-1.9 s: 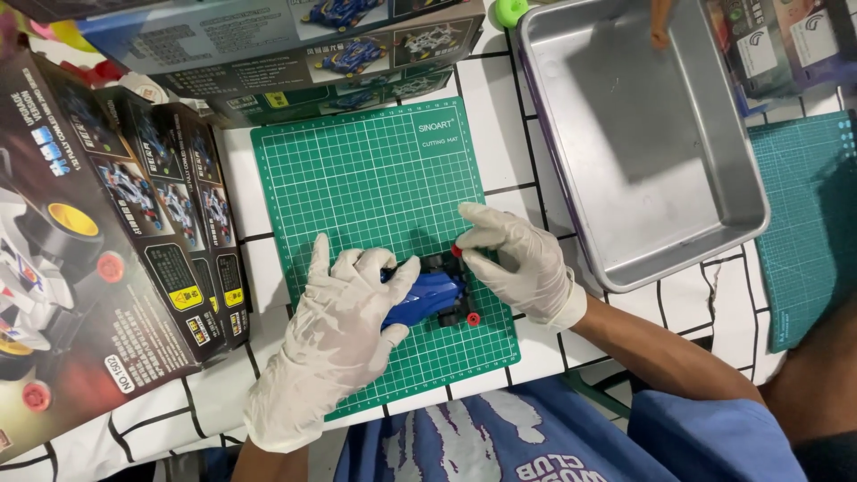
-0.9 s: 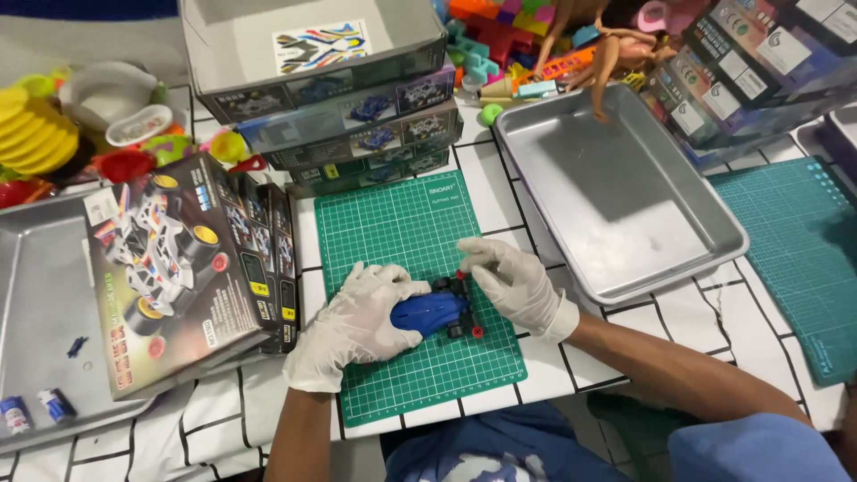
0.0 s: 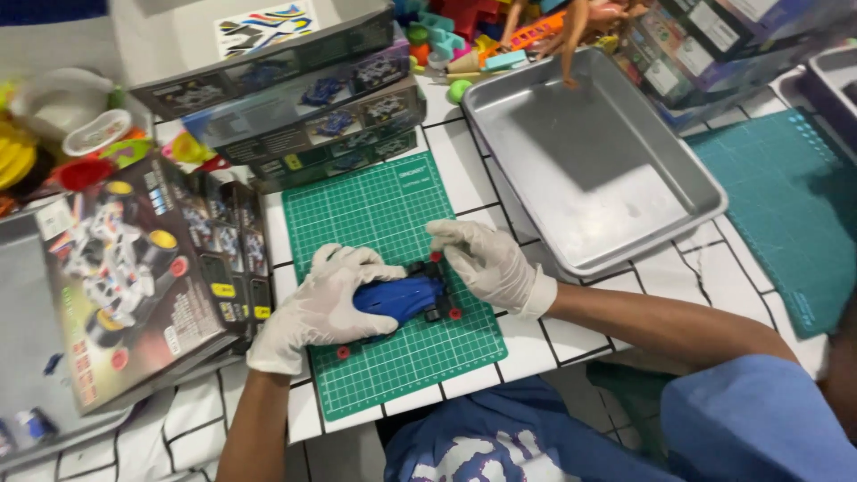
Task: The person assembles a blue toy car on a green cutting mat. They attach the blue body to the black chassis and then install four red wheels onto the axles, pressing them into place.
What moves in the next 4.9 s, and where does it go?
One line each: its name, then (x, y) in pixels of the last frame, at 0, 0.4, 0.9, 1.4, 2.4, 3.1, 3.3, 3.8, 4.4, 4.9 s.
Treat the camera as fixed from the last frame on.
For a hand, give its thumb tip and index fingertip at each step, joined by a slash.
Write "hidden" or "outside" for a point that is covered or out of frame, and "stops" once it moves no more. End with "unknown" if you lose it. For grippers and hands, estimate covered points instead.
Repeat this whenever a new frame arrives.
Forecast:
blue toy car with red rollers: (388, 300) (386, 298) (387, 293) (380, 288) (367, 294) (378, 294) stops
left hand: (394, 330)/(396, 282) (391, 322)/(403, 275) (391, 317)/(403, 270) (386, 316)/(394, 263) (352, 262)/(386, 260) (383, 285)/(389, 256) stops
right hand: (446, 245)/(430, 230) (547, 176)/(539, 168) (647, 156)/(650, 144) (647, 151)/(642, 141) (497, 242)/(489, 242) (453, 295)/(451, 298) stops

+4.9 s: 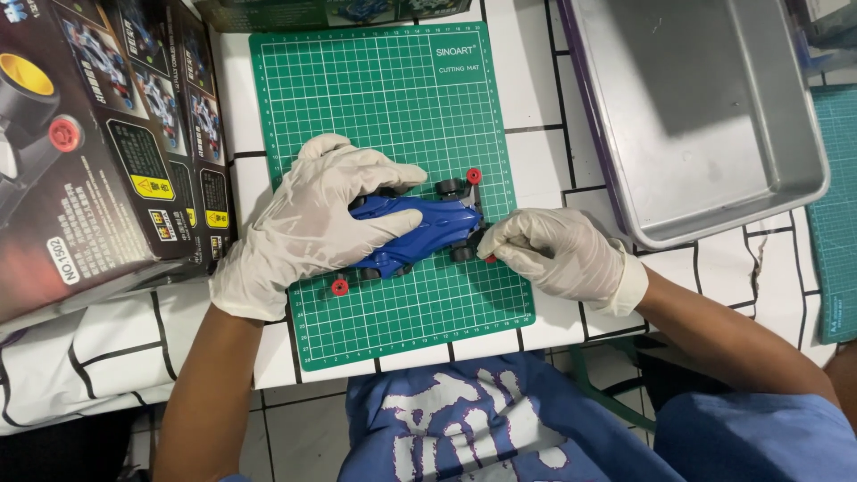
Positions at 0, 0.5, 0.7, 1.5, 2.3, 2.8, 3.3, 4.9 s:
blue toy car with red rollers: (407, 232) (406, 231) (407, 231) (420, 232) (409, 229) (409, 231) (411, 231) (426, 209)
left hand: (412, 217)/(421, 181) (413, 218)/(421, 178) (413, 212)/(419, 160) (495, 184)/(507, 178) (456, 236)/(432, 172) (451, 239)/(433, 178) (454, 239)/(435, 181) (462, 219)/(443, 173)
right hand: (497, 247)/(491, 252) (504, 238)/(491, 241) (517, 217)/(502, 224) (492, 180)/(488, 197) (507, 224)/(513, 233) (494, 245)/(502, 243) (528, 259)/(507, 242) (498, 238)/(504, 249)

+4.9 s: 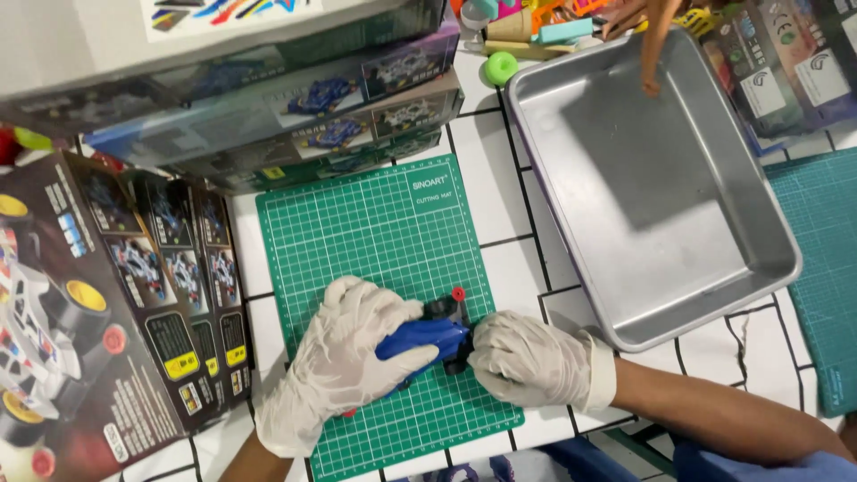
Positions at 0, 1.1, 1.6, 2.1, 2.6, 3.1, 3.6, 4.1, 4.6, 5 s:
blue toy car with red rollers: (404, 348) (406, 333) (403, 348) (399, 370) (401, 392) (411, 393) (411, 403) (407, 374) (401, 363) (404, 364)
left hand: (439, 351)/(419, 309) (437, 336)/(419, 304) (435, 347)/(410, 322) (430, 359)/(415, 335) (432, 371)/(417, 357) (440, 385)/(427, 355) (448, 399)/(429, 355) (430, 389)/(419, 332) (406, 379)/(429, 334) (432, 367)/(429, 340)
right hand: (476, 358)/(481, 370) (473, 367)/(466, 355) (472, 364)/(470, 362) (474, 373)/(472, 368) (479, 366)/(482, 360) (637, 118)/(638, 122) (672, 115)/(652, 113) (674, 154)/(666, 146) (611, 196)/(619, 202) (477, 352)/(476, 343)

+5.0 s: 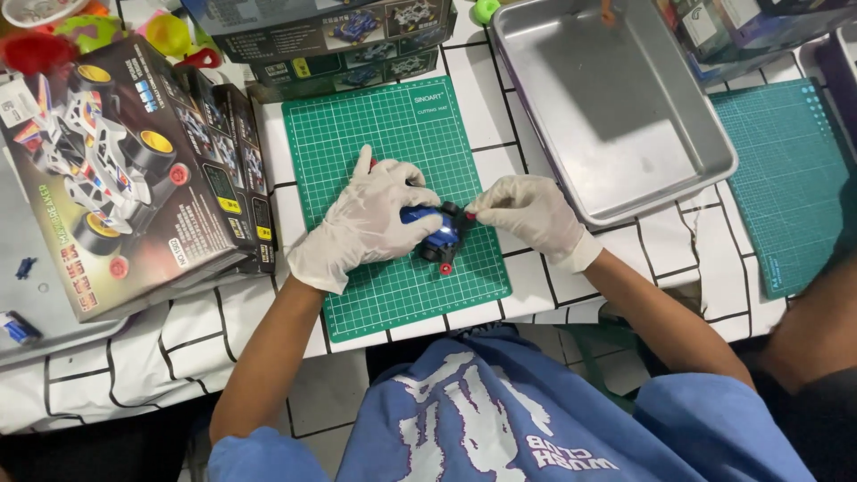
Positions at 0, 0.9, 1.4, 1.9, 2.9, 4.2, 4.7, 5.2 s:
left hand: (435, 225)/(432, 212) (440, 206)/(422, 216) stops
right hand: (472, 217)/(471, 209) (464, 216)/(460, 206) (465, 218)/(461, 209) (463, 217)/(462, 211) (479, 203)/(470, 209) (467, 219)/(461, 201) (467, 208)/(457, 193) (468, 209)/(457, 202)

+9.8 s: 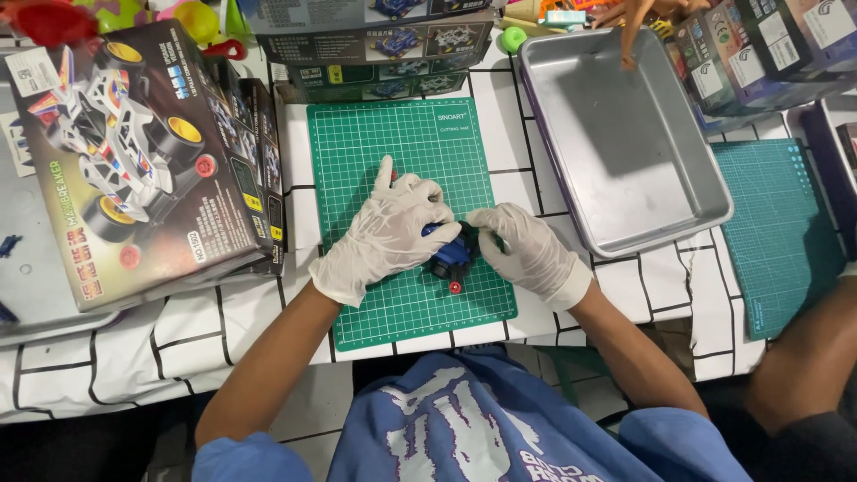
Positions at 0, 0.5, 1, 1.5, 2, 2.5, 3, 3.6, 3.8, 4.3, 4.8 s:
left hand: (458, 225)/(433, 231) (457, 225)/(431, 232) (458, 224)/(433, 231) (457, 226)/(434, 232) (455, 227)/(434, 232) (454, 226)/(430, 234) (457, 226)/(433, 232) (459, 238)/(448, 206) (445, 251)/(429, 207) (451, 251)/(427, 193) (433, 272)/(449, 215)
right hand: (486, 224)/(468, 217) (487, 229)/(477, 216) (488, 225)/(473, 221) (493, 229)/(474, 225) (490, 226)/(471, 217) (488, 229)/(470, 219) (485, 233)/(474, 221) (668, 140)/(662, 126) (655, 145)/(650, 134) (657, 154)/(650, 147) (659, 153)/(649, 147)

